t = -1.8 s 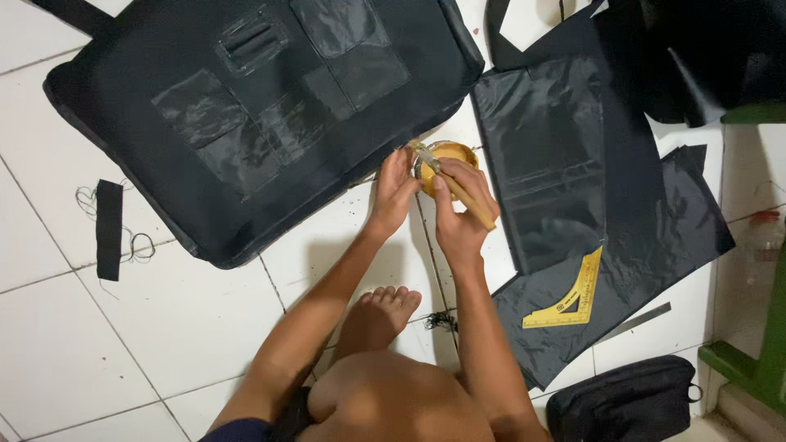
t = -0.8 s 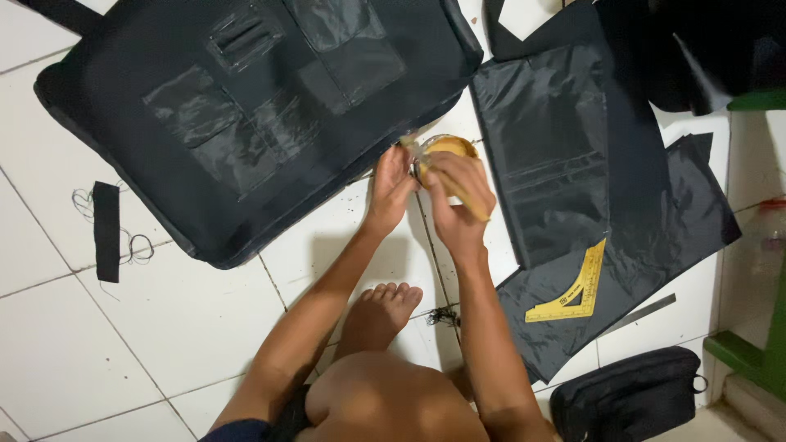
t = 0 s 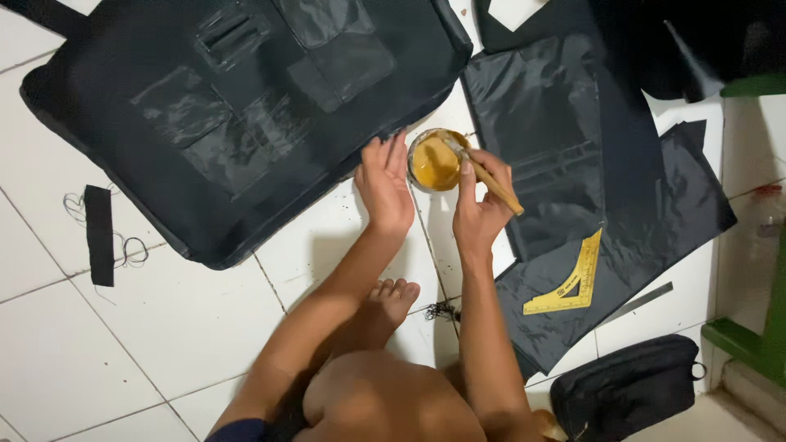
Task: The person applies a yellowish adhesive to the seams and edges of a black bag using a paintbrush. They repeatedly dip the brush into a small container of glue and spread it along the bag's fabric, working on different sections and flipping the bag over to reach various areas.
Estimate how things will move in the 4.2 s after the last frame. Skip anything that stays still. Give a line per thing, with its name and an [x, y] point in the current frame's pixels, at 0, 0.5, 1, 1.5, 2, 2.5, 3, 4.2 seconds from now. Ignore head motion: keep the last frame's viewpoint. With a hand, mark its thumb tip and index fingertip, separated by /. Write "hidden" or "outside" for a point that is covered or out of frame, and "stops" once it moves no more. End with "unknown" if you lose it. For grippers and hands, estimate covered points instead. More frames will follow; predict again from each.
wooden-handled paintbrush: [483, 176] [479, 199] [496, 193] [433, 213] [432, 204] [407, 203] [431, 205] [490, 194]
large black bag: [243, 106] [227, 107] [230, 109] [232, 111] [233, 115] [236, 115] [238, 113] [242, 110]
left hand: [374, 145]/[381, 140] [351, 177]/[362, 183] [365, 182]/[372, 174] [337, 184]/[376, 172] [332, 183]/[367, 185] [333, 184]/[378, 184] [338, 178]/[383, 172] [362, 167]/[404, 156]
right hand: [471, 166]/[471, 159] [462, 190]/[461, 190] [488, 188]/[478, 193] [417, 205]/[418, 203] [418, 193]/[417, 198] [395, 201]/[393, 197] [416, 196]/[419, 193] [478, 183]/[477, 178]

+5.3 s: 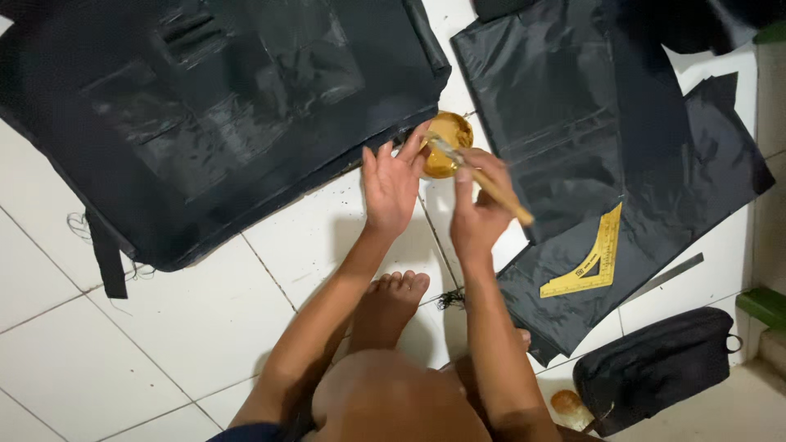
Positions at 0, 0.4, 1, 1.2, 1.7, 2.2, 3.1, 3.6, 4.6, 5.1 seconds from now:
wooden-handled paintbrush: [480, 179] [453, 170] [476, 171] [452, 170] [477, 175] [508, 173] [496, 152] [501, 150] [485, 158] [488, 151]
left hand: [363, 154]/[399, 142] [362, 156]/[397, 148] [354, 156]/[393, 143] [359, 156]/[397, 140] [386, 142]/[413, 125] [392, 136]/[422, 106] [380, 132]/[421, 114] [378, 134]/[422, 112] [374, 142]/[424, 119] [374, 144]/[427, 122]
right hand: [460, 171]/[465, 167] [436, 161]/[440, 159] [460, 158]/[462, 155] [435, 158]/[437, 157] [458, 170]/[457, 175] [488, 175]/[485, 176] [479, 146]/[482, 138] [486, 144]/[489, 136] [470, 147]/[473, 144] [473, 143]/[475, 136]

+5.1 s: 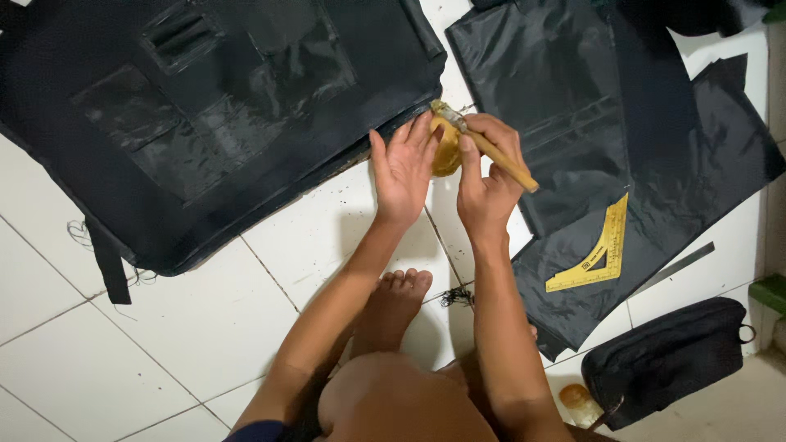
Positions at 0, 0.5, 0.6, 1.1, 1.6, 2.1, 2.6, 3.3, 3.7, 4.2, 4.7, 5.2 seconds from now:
wooden-handled paintbrush: [485, 146] [481, 155] [472, 158] [456, 159] [491, 159] [543, 160] [555, 179] [525, 192] [519, 188] [525, 195] [544, 184] [564, 189]
large black bag: [214, 115] [213, 116] [214, 115] [213, 114] [225, 114] [225, 114] [225, 114] [225, 114] [228, 112] [227, 114] [221, 115] [260, 110]
small round glue container: [445, 144] [445, 144] [445, 144] [445, 144] [443, 139] [488, 169] [502, 183] stops
left hand: [369, 142]/[423, 117] [367, 146]/[412, 124] [363, 155]/[404, 131] [355, 160]/[401, 138] [388, 203]/[388, 189] [357, 215]/[375, 263] [388, 197]/[390, 248] [407, 56]/[393, 104] [393, 91]/[391, 98] [401, 90]/[420, 65] [344, 145]/[339, 141] [252, 58]/[254, 61]
right hand: [469, 137]/[471, 130] [463, 147]/[467, 143] [454, 150]/[457, 144] [442, 152]/[439, 147] [457, 155]/[473, 157] [515, 165]/[527, 157] [535, 170]/[541, 179] [498, 189]/[504, 193] [493, 185]/[497, 189] [519, 200]/[511, 172] [534, 176]/[530, 169] [547, 185]/[548, 177]

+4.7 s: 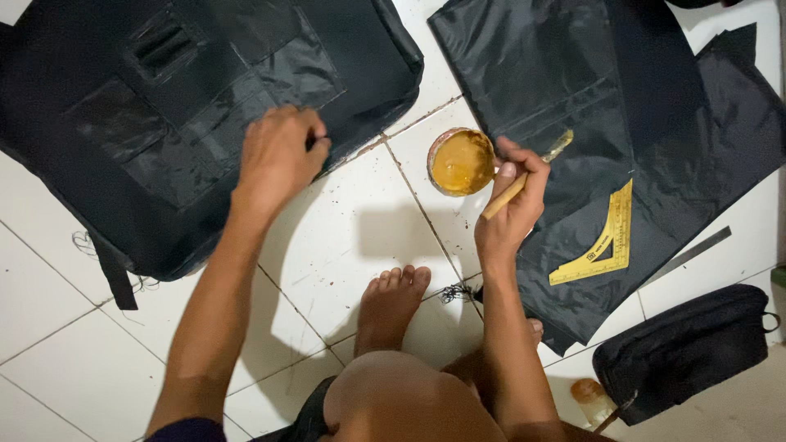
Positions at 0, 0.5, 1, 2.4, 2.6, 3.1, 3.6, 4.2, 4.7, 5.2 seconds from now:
wooden-handled paintbrush: [528, 174] [545, 179] [616, 181] [451, 50] [468, 91] [463, 86] [487, 99] [525, 178] [493, 134] [82, 169]
large black bag: [204, 120] [237, 114] [179, 56] [151, 179] [170, 163] [193, 163] [206, 153] [195, 154] [197, 152] [122, 227]
left hand: [325, 144]/[321, 141] [212, 62]/[214, 65] outside [98, 362]/[124, 336] [214, 342]/[217, 297] [254, 106]/[293, 75] [252, 66]/[277, 82] [154, 231]/[198, 199] [172, 231]/[213, 205] [167, 256]/[196, 205]
right hand: [517, 167]/[514, 160] [526, 176]/[529, 168] [588, 175]/[592, 164] [343, 58]/[440, 58] [370, 89]/[454, 95] [368, 66]/[450, 86] [393, 95]/[470, 102] [514, 185]/[527, 175] [410, 166]/[434, 163] [203, 160]/[76, 195]

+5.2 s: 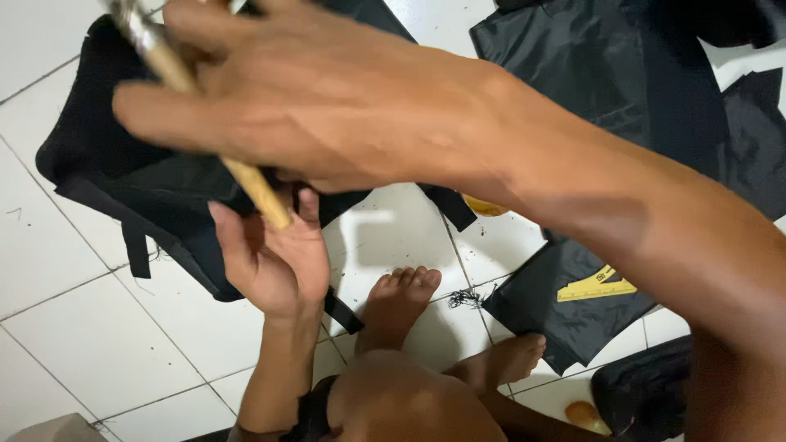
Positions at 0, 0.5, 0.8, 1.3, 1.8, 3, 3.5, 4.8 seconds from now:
wooden-handled paintbrush: [196, 104] [469, 117] [604, 124] [541, 223] [528, 228] [454, 216] [461, 216] [483, 205]
large black bag: [172, 184] [212, 133] [254, 119] [328, 94] [349, 83] [284, 102] stops
left hand: [218, 213]/[249, 169] [301, 89]/[338, 89] [298, 65]/[343, 56] [316, 68]/[319, 52] [314, 107]/[346, 53] [247, 203]/[355, 117] [245, 205]/[355, 123] [243, 206]/[354, 126]

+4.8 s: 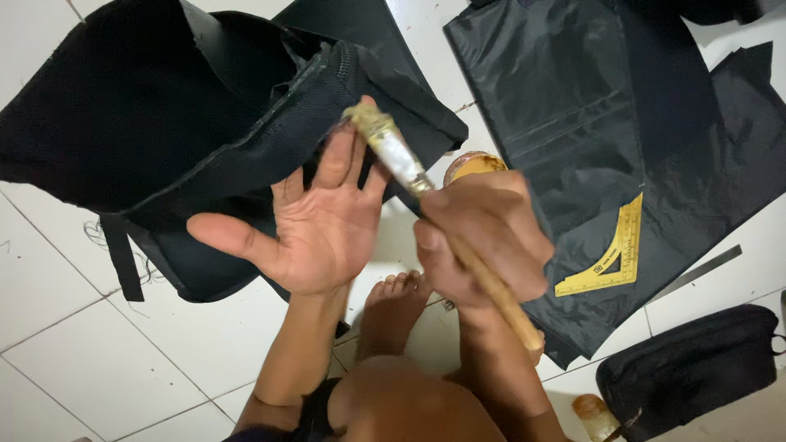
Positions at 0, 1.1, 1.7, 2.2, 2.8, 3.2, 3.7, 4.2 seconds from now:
wooden-handled paintbrush: [442, 225] [405, 251] [417, 237] [509, 189] [508, 208] [536, 210] [547, 205] [357, 229]
large black bag: [227, 138] [225, 135] [220, 134] [221, 130] [233, 124] [226, 129] [196, 131] [195, 131]
left hand: [200, 240]/[295, 156] [196, 233]/[302, 156] [198, 227]/[304, 148] [194, 226]/[292, 139] [165, 217]/[220, 106] [213, 268]/[247, 163] [225, 257]/[237, 148] [217, 233]/[232, 124]
right hand: [423, 234]/[432, 216] [384, 256]/[391, 244] [402, 241]/[404, 225] [495, 179]/[501, 180] [496, 205]/[490, 212] [518, 217]/[510, 219] [543, 206]/[527, 198] [346, 224]/[346, 214]

